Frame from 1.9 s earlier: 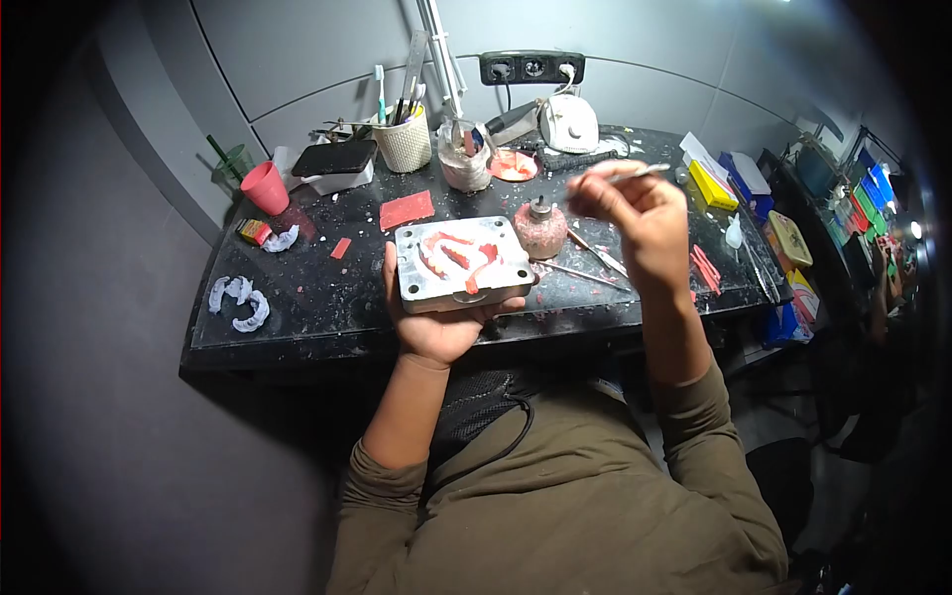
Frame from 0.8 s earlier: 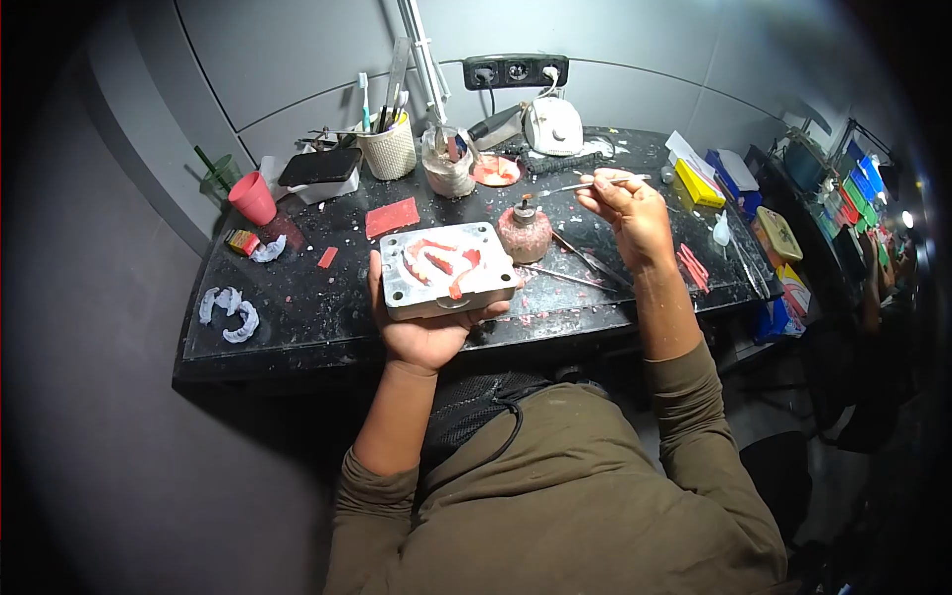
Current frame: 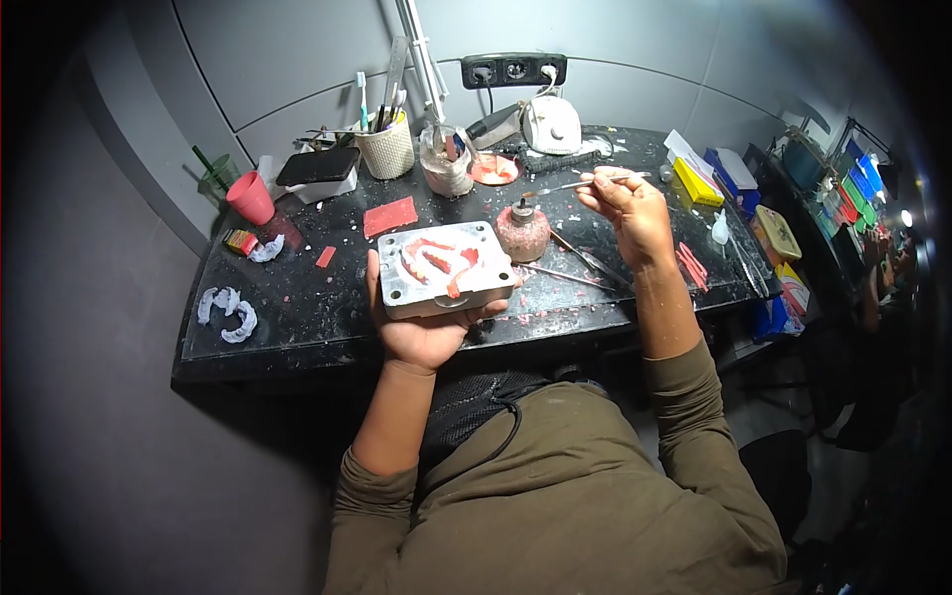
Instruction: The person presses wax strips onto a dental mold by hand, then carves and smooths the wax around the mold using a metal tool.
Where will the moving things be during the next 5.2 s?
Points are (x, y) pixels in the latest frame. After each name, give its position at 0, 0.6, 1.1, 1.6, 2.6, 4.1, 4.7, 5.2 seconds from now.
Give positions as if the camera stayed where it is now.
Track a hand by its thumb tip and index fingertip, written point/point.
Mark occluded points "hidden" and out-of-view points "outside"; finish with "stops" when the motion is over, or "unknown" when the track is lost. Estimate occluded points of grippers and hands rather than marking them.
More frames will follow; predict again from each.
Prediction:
metal wax carving tool: (586, 184) (535, 232) (527, 240) (542, 205) (563, 156) (567, 214) (551, 237) (553, 237)
right hand: (600, 176)/(594, 173) (549, 221)/(540, 213) (526, 233)/(522, 226) unknown

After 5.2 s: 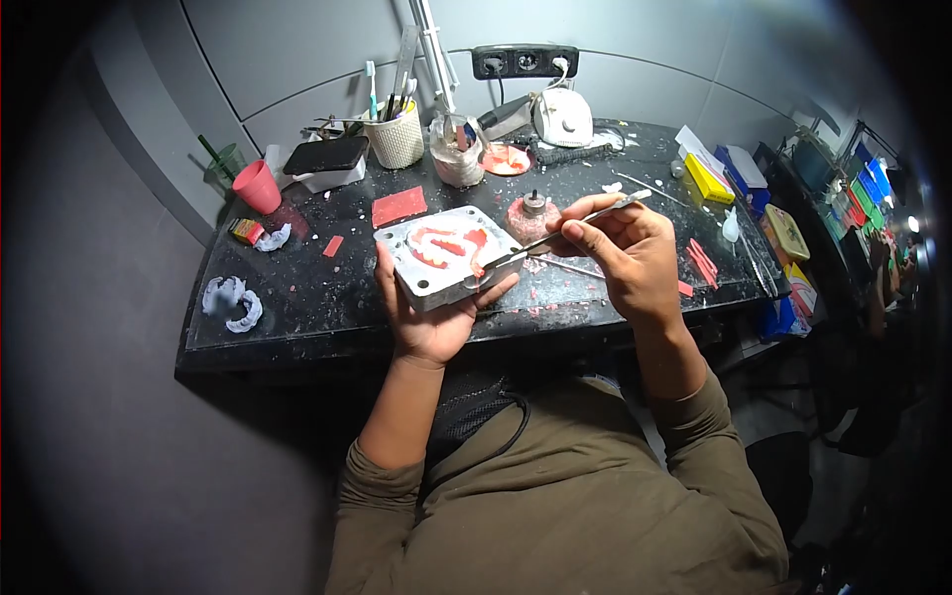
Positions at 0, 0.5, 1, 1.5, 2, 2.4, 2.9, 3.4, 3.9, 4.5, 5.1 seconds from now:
metal wax carving tool: (567, 229) (560, 223) (609, 173) (605, 174) (606, 173) (567, 225) (544, 241) (548, 242) (568, 220) (596, 176) (592, 185)
right hand: (572, 224)/(565, 213) (563, 221)/(555, 211) (618, 166)/(614, 162) (613, 169)/(610, 165) (615, 166)/(612, 162) (573, 215)/(567, 207) (540, 246)/(546, 238) (541, 251)/(545, 246) (577, 212)/(571, 201) (610, 168)/(603, 168) (609, 179)/(599, 177)

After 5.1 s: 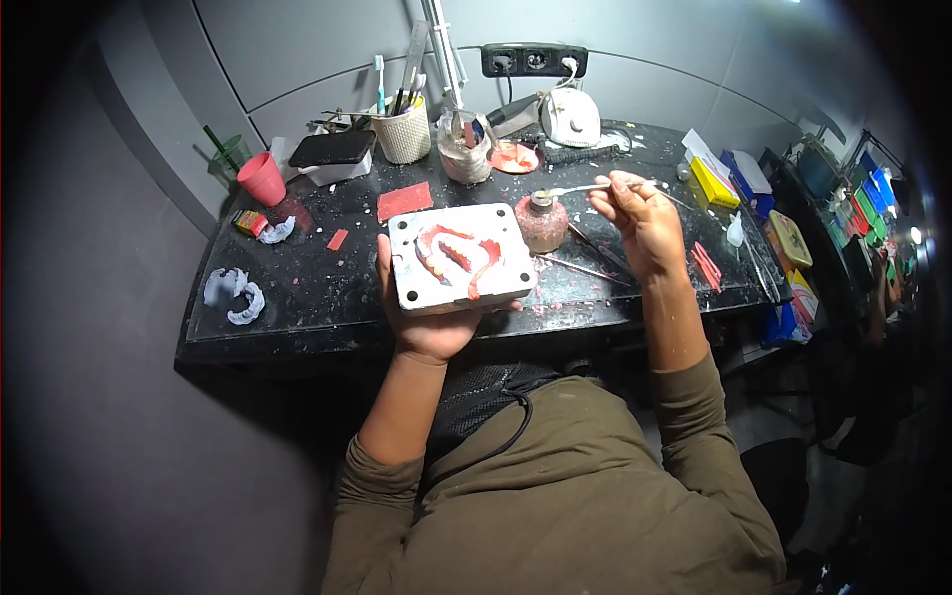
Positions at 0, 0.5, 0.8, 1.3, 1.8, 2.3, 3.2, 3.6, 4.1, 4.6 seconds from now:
metal wax carving tool: (599, 186) (547, 251) (551, 249) (554, 248) (609, 175) (614, 171) (629, 177) (628, 179) (616, 184) (618, 178)
right hand: (617, 180)/(607, 178) (563, 240)/(553, 235) (566, 241)/(556, 235) (565, 242)/(557, 235) (622, 166)/(617, 165) (627, 164)/(621, 160) (634, 170)/(630, 168) (634, 172)/(628, 169) (621, 178)/(613, 174) (627, 171)/(621, 167)

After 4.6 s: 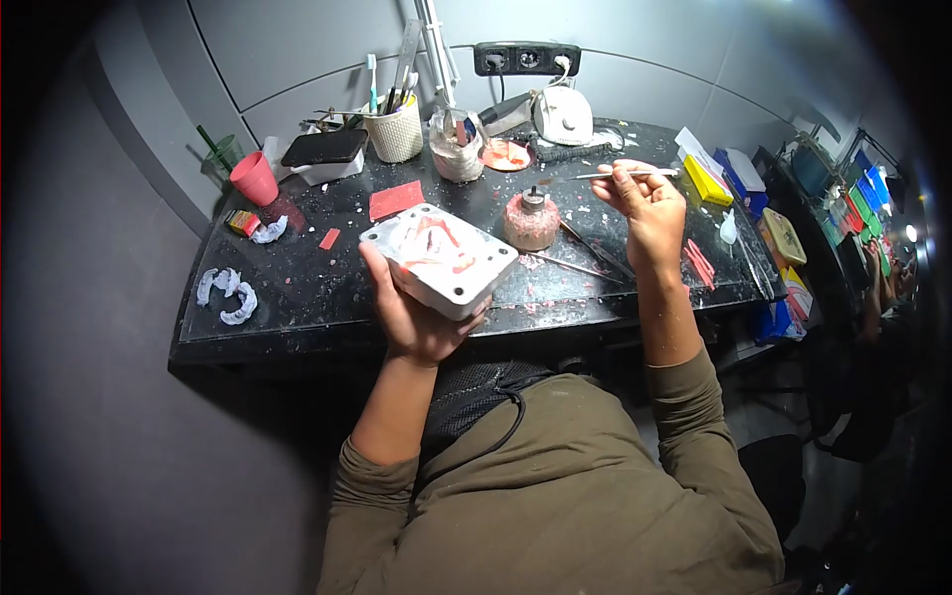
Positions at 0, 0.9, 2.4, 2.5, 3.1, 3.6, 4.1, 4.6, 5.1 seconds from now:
metal wax carving tool: (610, 176) (524, 233) (517, 268) (519, 273) (530, 281) (516, 279) (606, 142) (580, 139) (611, 171)
left hand: (344, 256)/(439, 216) (373, 235)/(465, 220) (369, 239)/(467, 211) (369, 238)/(468, 212) (368, 238)/(468, 213) (367, 239)/(467, 212) (366, 240)/(463, 213) (367, 240)/(465, 213) (386, 258)/(435, 214)
right hand: (618, 168)/(613, 164) (530, 232)/(526, 216) (520, 267)/(511, 259) (521, 272)/(512, 267) (523, 283)/(521, 270) (518, 282)/(511, 271) (607, 147)/(601, 137) (583, 134)/(582, 130) (621, 163)/(616, 160)

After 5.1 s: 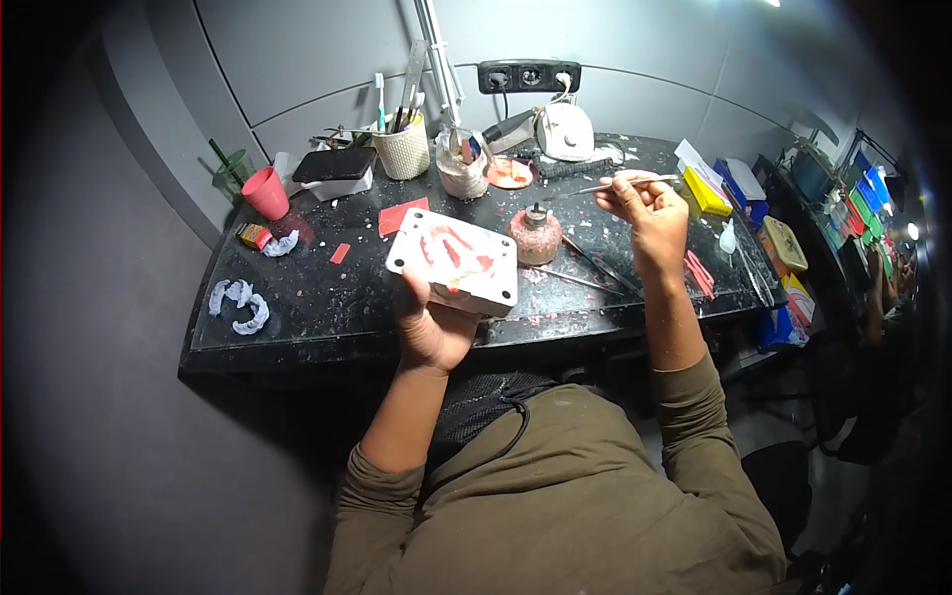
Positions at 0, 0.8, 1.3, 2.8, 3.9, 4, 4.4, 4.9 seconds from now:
metal wax carving tool: (610, 186) (603, 186) (569, 247) (524, 277) (584, 161) (589, 159) (607, 188) (606, 188)
left hand: (397, 272)/(442, 230) (349, 282)/(431, 220) (360, 297)/(443, 226) (367, 306)/(459, 229) (354, 286)/(441, 223) stops
right hand: (619, 178)/(615, 175) (614, 179)/(610, 175) (579, 241)/(573, 229) (517, 283)/(520, 273) (597, 153)/(593, 151) (602, 153)/(598, 151) (616, 182)/(610, 180) (615, 180)/(608, 180)

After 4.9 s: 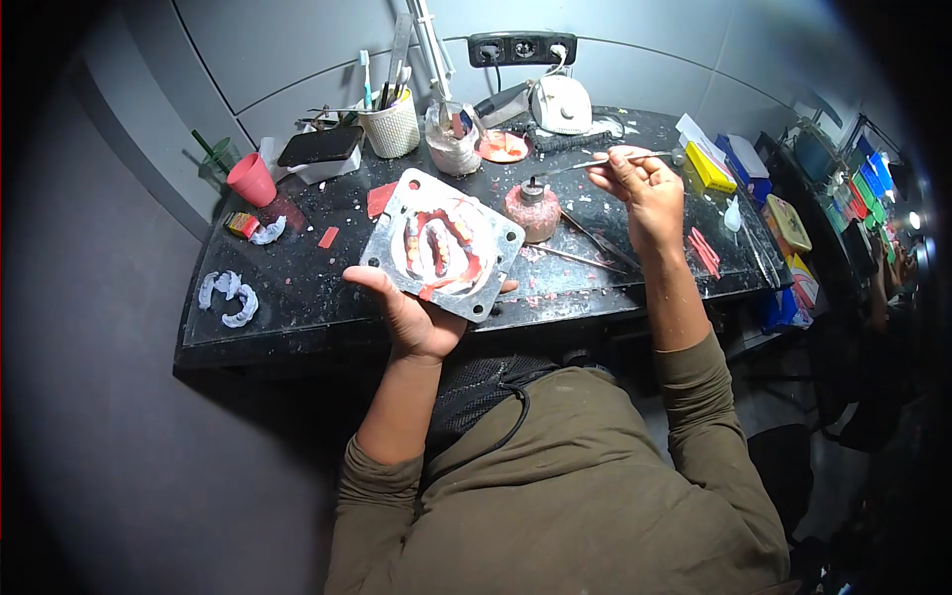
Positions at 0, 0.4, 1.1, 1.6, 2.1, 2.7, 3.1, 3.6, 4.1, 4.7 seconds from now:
metal dental flask with denture mold: (442, 245) (444, 246) (441, 247) (441, 247) (440, 246) (441, 246) (439, 244) (417, 237) (416, 235) (431, 245)
metal wax carving tool: (607, 161) (574, 210) (541, 231) (515, 248) (538, 247) (527, 256) (611, 173) (610, 180) stops
left hand: (335, 271)/(430, 200) (335, 272)/(434, 201) (340, 273)/(444, 204) (336, 271)/(445, 205) (332, 271)/(440, 201) (334, 269)/(435, 199) (328, 271)/(424, 195) (341, 255)/(409, 197) (336, 266)/(413, 195) (362, 282)/(421, 204)
right hand: (616, 153)/(609, 153) (586, 197)/(577, 195) unknown

